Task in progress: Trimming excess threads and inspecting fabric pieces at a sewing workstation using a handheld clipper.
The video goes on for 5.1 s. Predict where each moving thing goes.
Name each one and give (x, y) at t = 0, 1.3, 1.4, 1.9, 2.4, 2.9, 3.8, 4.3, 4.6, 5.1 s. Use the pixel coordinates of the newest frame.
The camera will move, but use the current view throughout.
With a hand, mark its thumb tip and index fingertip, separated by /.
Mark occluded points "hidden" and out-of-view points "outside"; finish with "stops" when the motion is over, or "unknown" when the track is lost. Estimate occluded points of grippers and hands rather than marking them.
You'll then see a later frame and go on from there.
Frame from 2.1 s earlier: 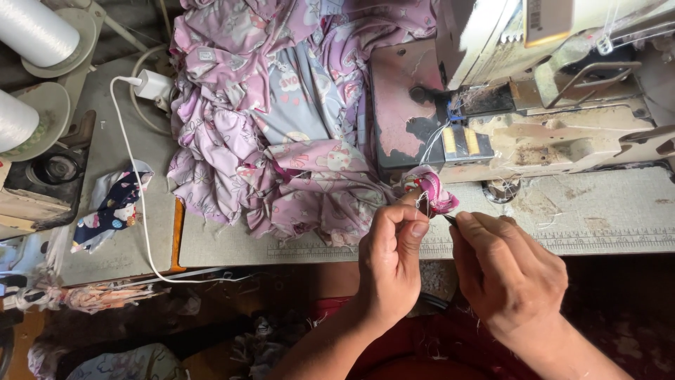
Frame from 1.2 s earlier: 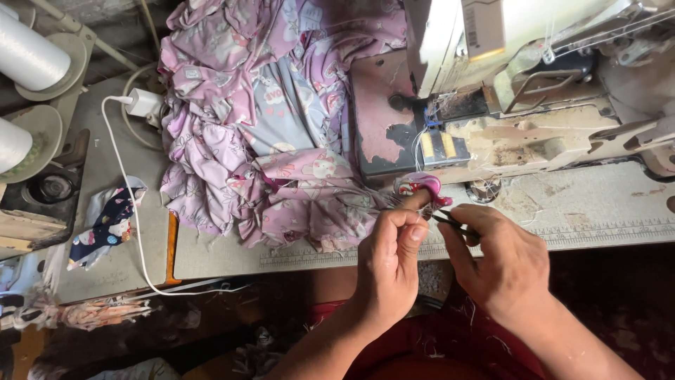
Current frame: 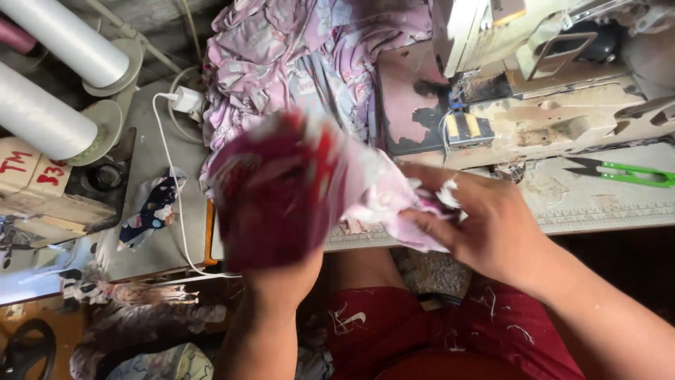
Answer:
green thread clipper: (622, 173) (574, 221) (524, 255) (456, 279) (600, 170) stops
pink printed garment with magenta trim: (316, 190) (365, 191) (360, 193) (362, 187) (365, 180) (365, 196) (340, 174) (338, 175) (338, 174) (336, 169)
left hand: (332, 172)/(323, 166) (424, 273)/(418, 272) (431, 274)/(427, 264) (441, 282)/(439, 242) (427, 263)/(420, 238) (359, 158)/(356, 153) (411, 237)/(408, 236) (405, 241)/(406, 238) (386, 242)/(386, 254) (397, 253)/(395, 241)
right hand: (411, 231)/(411, 167) (572, 228)/(576, 194) (511, 261)/(525, 220) (462, 275)/(463, 253) (485, 231)/(472, 215) (446, 248)/(435, 247) (456, 229)/(444, 233) (456, 228)/(451, 241) (446, 247)/(440, 254) (444, 247)/(434, 239)

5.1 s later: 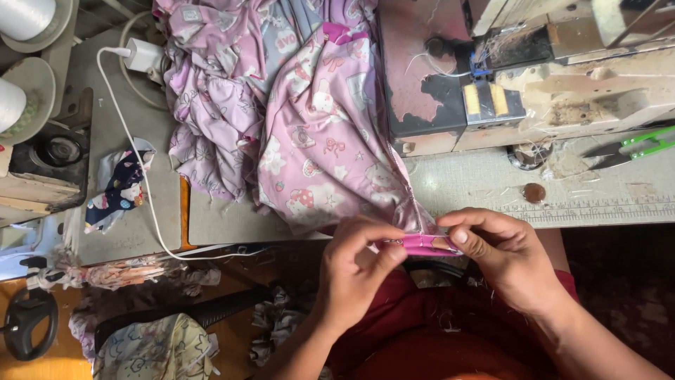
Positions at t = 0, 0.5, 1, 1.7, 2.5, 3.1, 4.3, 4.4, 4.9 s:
pink printed garment with magenta trim: (327, 142) (328, 144) (326, 138) (325, 97) (327, 98) (323, 93) (327, 81) (325, 75) (324, 98)
left hand: (398, 245)/(396, 231) (400, 228)/(404, 218) (407, 222)/(408, 216) (458, 27)/(441, 41) (440, 47)/(452, 32) (457, 30)/(459, 11) (453, 73)/(447, 79) (465, 76)/(451, 92) (490, 125)/(496, 108)
right hand: (453, 236)/(441, 225) (436, 250)/(437, 225) (456, 236)/(455, 216) (478, 125)/(461, 179) (483, 147)/(464, 174) (485, 153)/(461, 169) (496, 111)/(480, 115) (491, 120)/(469, 120) (471, 182)/(470, 177)

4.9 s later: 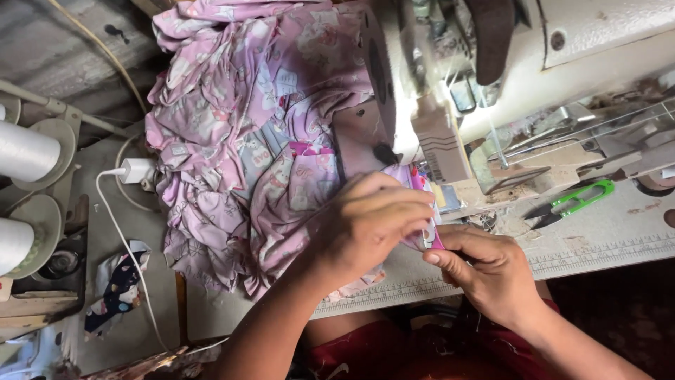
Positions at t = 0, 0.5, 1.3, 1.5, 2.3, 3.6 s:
left hand: (428, 224)/(429, 213) (406, 209)/(415, 203) (392, 184)/(396, 179) (399, 191)/(402, 182) (429, 229)/(436, 217) (422, 215)/(420, 215)
right hand: (428, 262)/(427, 256) (419, 266)/(421, 258) (424, 231)/(415, 196) (418, 227)/(411, 198) (425, 260)/(425, 258) (419, 242)/(423, 225)

